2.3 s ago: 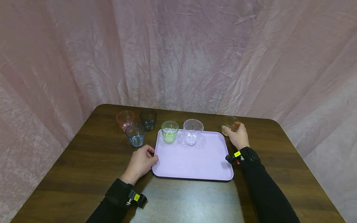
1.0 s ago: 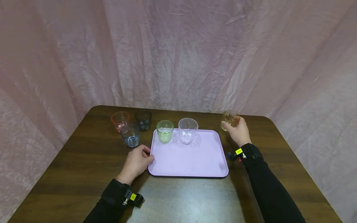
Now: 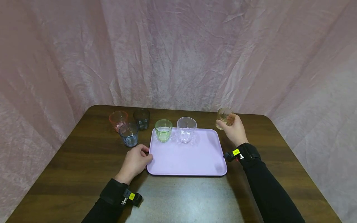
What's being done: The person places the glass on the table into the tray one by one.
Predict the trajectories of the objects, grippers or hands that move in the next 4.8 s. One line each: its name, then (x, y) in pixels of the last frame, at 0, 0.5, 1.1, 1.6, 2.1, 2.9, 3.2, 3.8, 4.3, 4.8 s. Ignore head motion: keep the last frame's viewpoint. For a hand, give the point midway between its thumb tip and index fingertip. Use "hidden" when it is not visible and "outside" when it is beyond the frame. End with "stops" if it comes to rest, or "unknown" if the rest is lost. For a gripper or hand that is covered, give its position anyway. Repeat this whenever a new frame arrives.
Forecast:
yellow glass: (224, 119) (223, 120) (220, 122) (216, 124) (213, 126) (208, 130) stops
right hand: (222, 118) (220, 119) (216, 121) (213, 124) (209, 126) (205, 130) (205, 131) (204, 132) (205, 132) (210, 134)

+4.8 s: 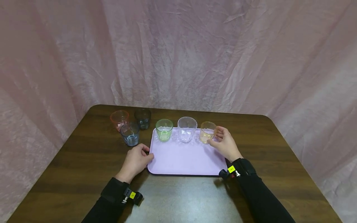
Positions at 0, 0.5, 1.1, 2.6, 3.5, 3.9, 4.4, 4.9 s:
blue glass: (130, 135) (130, 135) (130, 135) (129, 133) (131, 133) (136, 132) (139, 131) (142, 130)
left hand: (149, 153) (146, 149) (128, 132) (129, 132) (132, 130) (137, 129) (140, 129) (143, 128)
right hand: (211, 134) (220, 137) (223, 151) (222, 157) stops

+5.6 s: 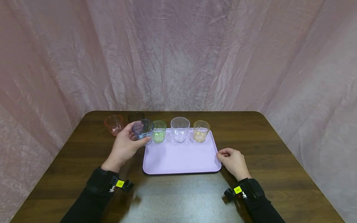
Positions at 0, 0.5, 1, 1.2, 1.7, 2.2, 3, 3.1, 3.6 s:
blue glass: (143, 132) (151, 133) (159, 134) (162, 135) (169, 136) (176, 138) (187, 140) (189, 140) (194, 143)
left hand: (144, 130) (152, 131) (159, 133) (162, 134) (169, 135) (176, 137) (187, 139) (188, 140) (193, 142)

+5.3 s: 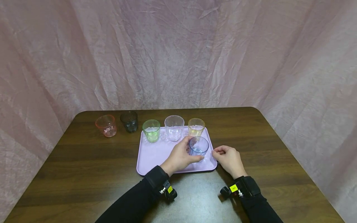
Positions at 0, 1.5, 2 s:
left hand: (198, 148) (186, 136) (176, 130)

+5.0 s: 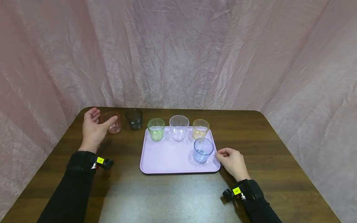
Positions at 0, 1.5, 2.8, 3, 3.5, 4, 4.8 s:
red glass: (112, 122) (112, 122) (109, 121) (108, 120) (106, 118) (107, 116) (116, 114)
left hand: (104, 112) (113, 120) (111, 118) (110, 118) (108, 116) (108, 113) (118, 112)

